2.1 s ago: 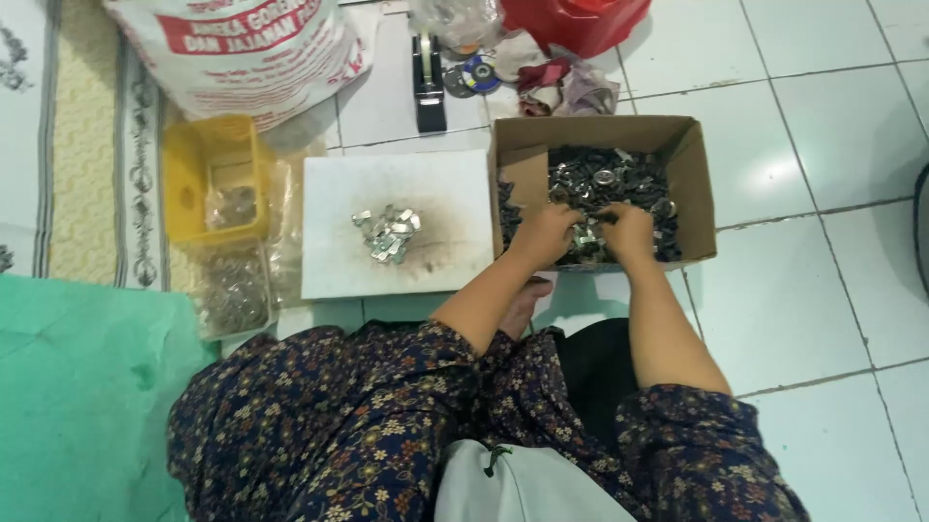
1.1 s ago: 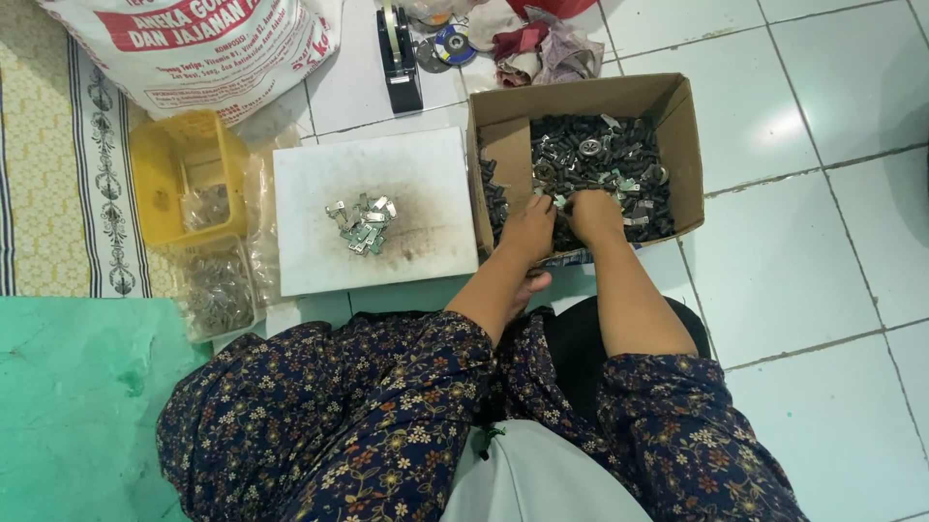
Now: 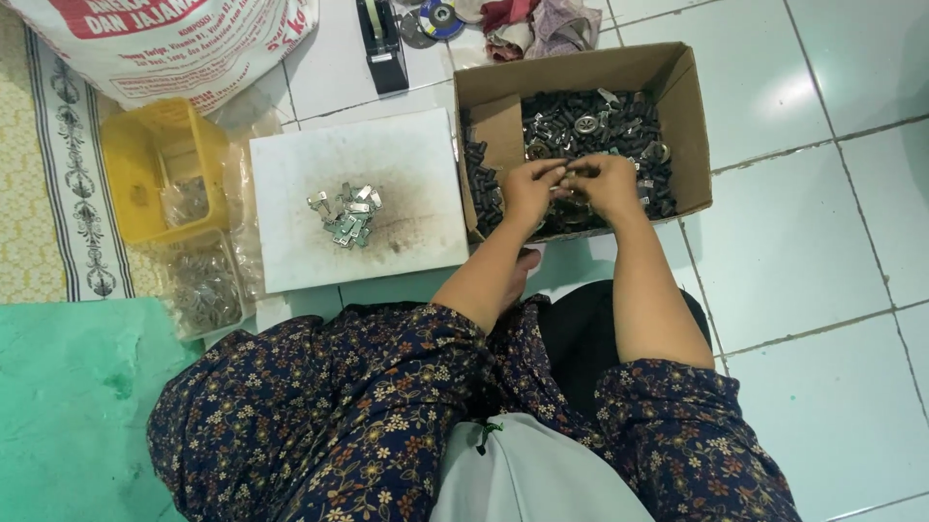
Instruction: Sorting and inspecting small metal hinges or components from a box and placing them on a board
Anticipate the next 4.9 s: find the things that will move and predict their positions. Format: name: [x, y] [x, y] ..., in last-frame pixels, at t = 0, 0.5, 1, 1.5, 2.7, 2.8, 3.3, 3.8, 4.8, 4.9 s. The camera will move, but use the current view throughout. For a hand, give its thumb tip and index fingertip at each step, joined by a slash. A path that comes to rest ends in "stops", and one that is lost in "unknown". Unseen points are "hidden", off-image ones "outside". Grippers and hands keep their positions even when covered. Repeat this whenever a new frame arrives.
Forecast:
small bunch of silver hinges: [563, 177] [563, 177] [555, 184] [556, 185] [564, 178] [564, 178] [552, 178] [482, 198] [346, 216] [345, 215]
left hand: [561, 172]/[563, 162] [558, 177]/[557, 167] [549, 180]/[550, 169] [548, 189]/[547, 171] [560, 185]/[554, 174] [558, 185]/[551, 174] [556, 181]/[548, 165] [479, 211]/[471, 187] [322, 237]/[307, 211] [323, 237]/[311, 212]
right hand: [566, 186]/[567, 171] [570, 181]/[577, 164] [596, 187]/[590, 180] [588, 188]/[590, 178] [565, 194]/[571, 175] [563, 196]/[569, 172] [565, 176]/[571, 171] [499, 198]/[502, 188] [376, 217]/[370, 195] [376, 223]/[370, 200]

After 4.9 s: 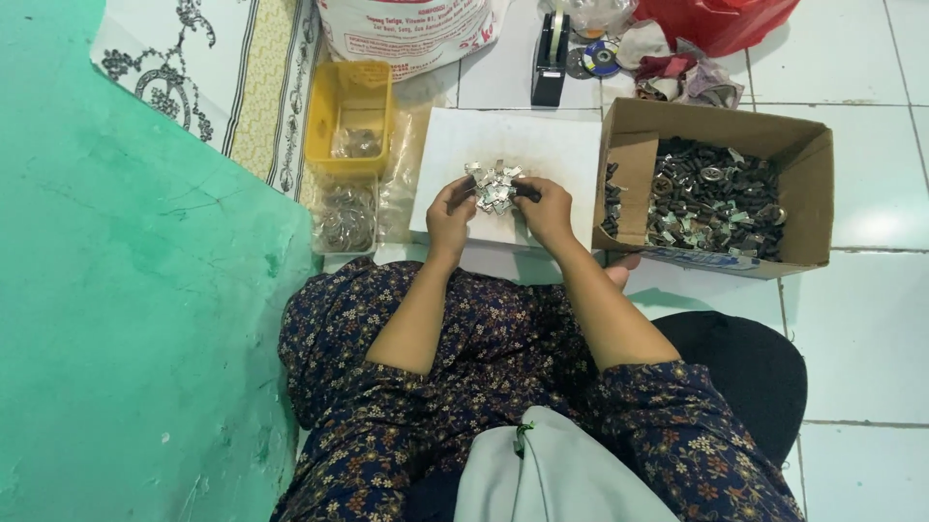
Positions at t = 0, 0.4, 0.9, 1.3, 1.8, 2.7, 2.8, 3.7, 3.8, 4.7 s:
left hand: [474, 200]/[470, 178] [530, 199]/[533, 179] [671, 220]/[681, 209] [660, 247]/[674, 234] [653, 241]/[658, 240] [656, 227]/[670, 219] [657, 229]/[670, 219] [674, 228]/[672, 222] [675, 226]/[671, 222] [681, 232]/[671, 230]
right hand: [516, 203]/[517, 184] [562, 203]/[559, 187] [729, 247]/[733, 236] [719, 256]/[714, 242] [716, 255]/[722, 251] [706, 240]/[699, 234] [701, 242]/[695, 235] [683, 230]/[689, 221] [684, 231]/[688, 217] [692, 217]/[695, 210]

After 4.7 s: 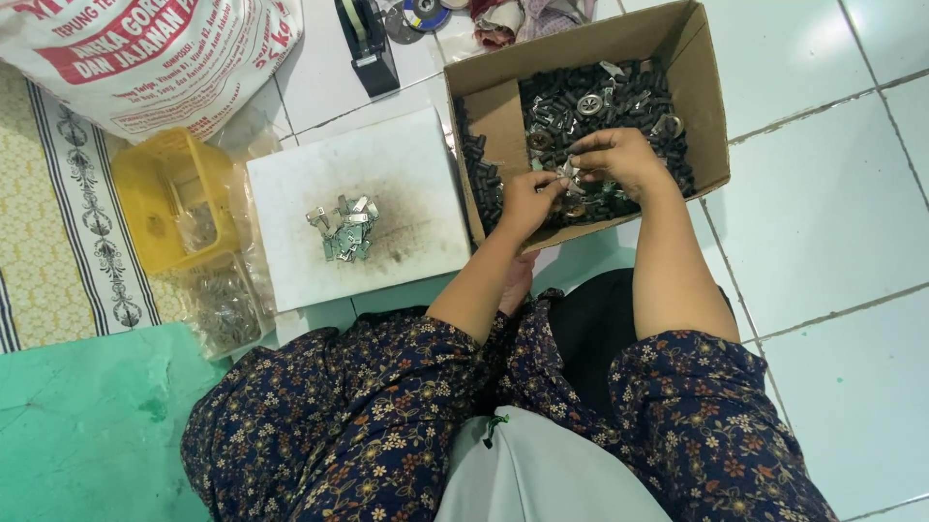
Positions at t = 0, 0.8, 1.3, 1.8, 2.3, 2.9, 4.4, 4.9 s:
small bunch of silver hinges: [568, 173] [562, 167] [562, 166] [553, 173] [554, 178] [531, 165] hidden hidden
left hand: [568, 183]/[562, 179] [546, 168]/[553, 174] [547, 166]/[549, 179] [542, 156]/[542, 153] [552, 169]/[544, 153] [523, 171]/[523, 152] [427, 204]/[424, 184] [565, 202]/[577, 187]
right hand: [573, 163]/[575, 150] [579, 164]/[577, 152] [581, 155]/[582, 145] [561, 170]/[565, 154] [584, 167]/[587, 164] [543, 163]/[546, 151] [458, 199]/[456, 183] [626, 181]/[622, 176]

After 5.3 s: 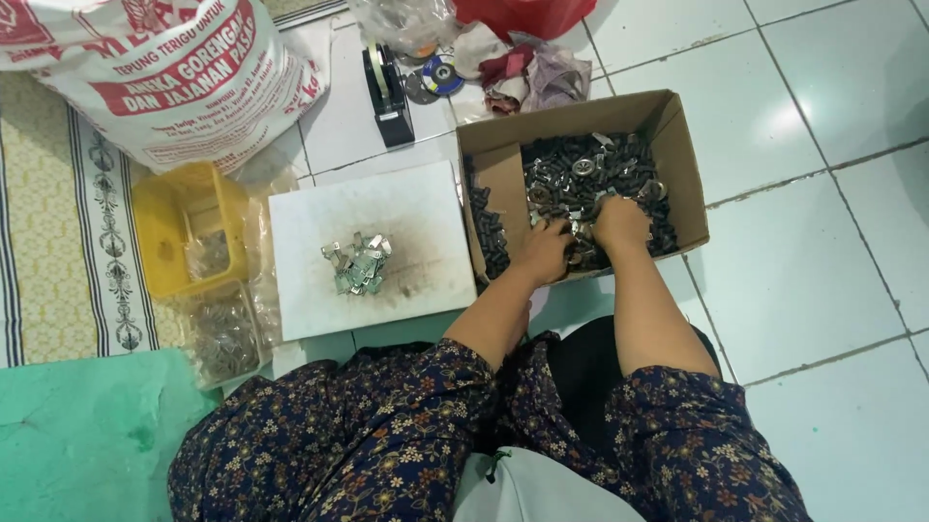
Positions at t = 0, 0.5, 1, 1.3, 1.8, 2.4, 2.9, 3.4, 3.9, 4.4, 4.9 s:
small bunch of silver hinges: hidden hidden [571, 217] [572, 213] [571, 217] [562, 214] [556, 212] [552, 211] [550, 211] [549, 208] [554, 200]
left hand: [561, 260]/[571, 241] [557, 245]/[564, 234] [567, 231]/[566, 216] [560, 226]/[563, 214] [564, 229]/[564, 210] [556, 224]/[554, 210] [551, 215]/[549, 205] [549, 212]/[550, 204] [547, 214]/[549, 204] [550, 212]/[546, 200] [549, 203]/[549, 186]
right hand: [606, 219]/[601, 215] [603, 236]/[599, 214] [578, 227]/[579, 209] [573, 222]/[574, 204] [574, 212]/[578, 197] [585, 221]/[583, 201] [590, 216]/[584, 205] [579, 222]/[579, 209] [581, 210]/[583, 206] [581, 218]/[581, 214] [573, 201]/[575, 196]

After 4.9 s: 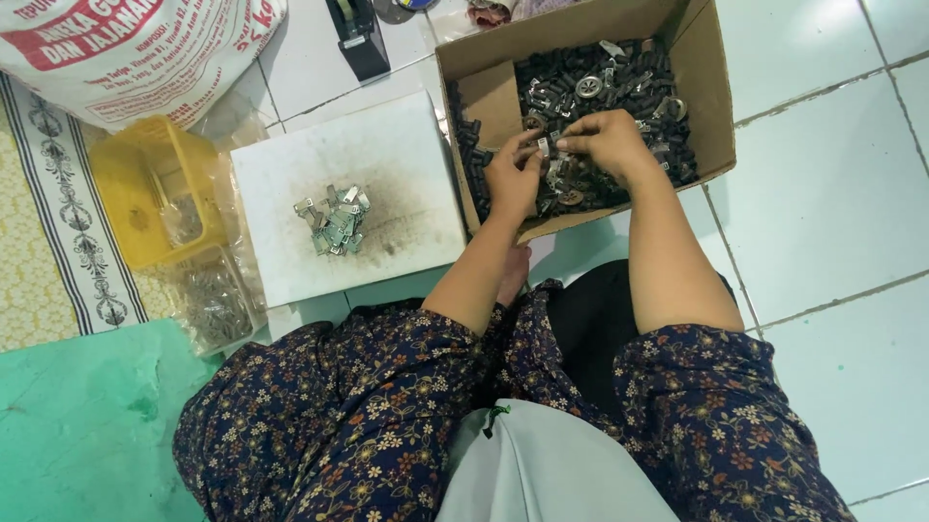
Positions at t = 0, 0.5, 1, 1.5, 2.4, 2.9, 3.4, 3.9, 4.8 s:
small bunch of silver hinges: [544, 146] [542, 149] [479, 194] [350, 251] hidden hidden hidden hidden hidden
left hand: [539, 151]/[538, 131] [542, 152]/[535, 134] [480, 207]/[461, 185] [349, 267]/[332, 250] [390, 230]/[387, 215] [567, 186]/[577, 167] [578, 206]/[582, 185] [576, 207]/[581, 191] [571, 182]/[565, 156]
right hand: [566, 146]/[568, 140] [549, 156]/[551, 137] [494, 196]/[493, 185] [366, 251]/[369, 241] [414, 217]/[406, 203] [645, 158]/[638, 142] [634, 156]/[629, 142] [617, 169]/[626, 147] [588, 168]/[589, 164]

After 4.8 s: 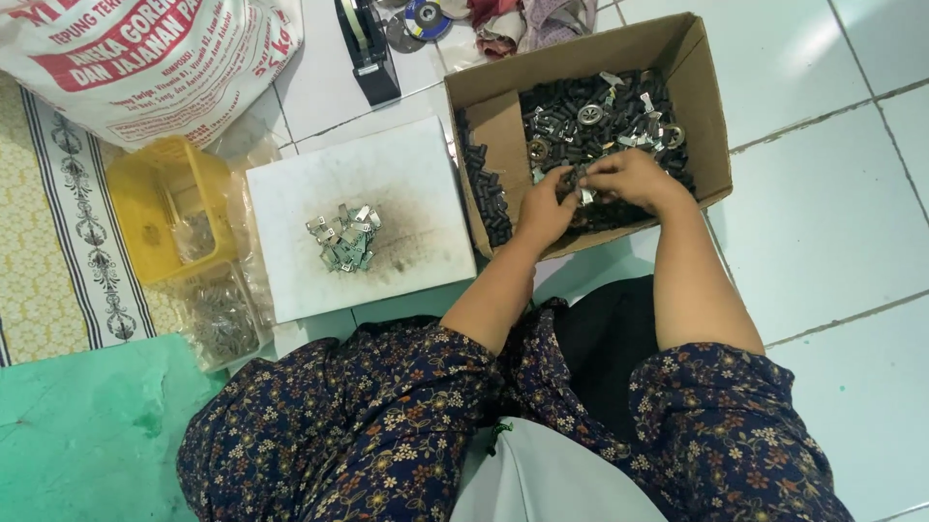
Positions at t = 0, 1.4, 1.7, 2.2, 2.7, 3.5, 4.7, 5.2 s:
small bunch of silver hinges: [576, 180] [564, 172] [557, 171] [561, 171] [564, 168] [561, 170] [545, 177] [541, 207]
left hand: [573, 195]/[567, 171] [562, 172]/[552, 173] [555, 172]/[548, 168] [561, 181]/[552, 172] [564, 180]/[553, 166] [555, 170]/[552, 165] [553, 190]/[540, 166] [541, 214]/[529, 195]
right hand: [590, 182]/[590, 178] [576, 180]/[576, 166] [566, 186]/[570, 171] [565, 174]/[570, 164] [574, 164]/[576, 160] [569, 172]/[574, 163] [552, 180]/[556, 163] [547, 210]/[553, 190]

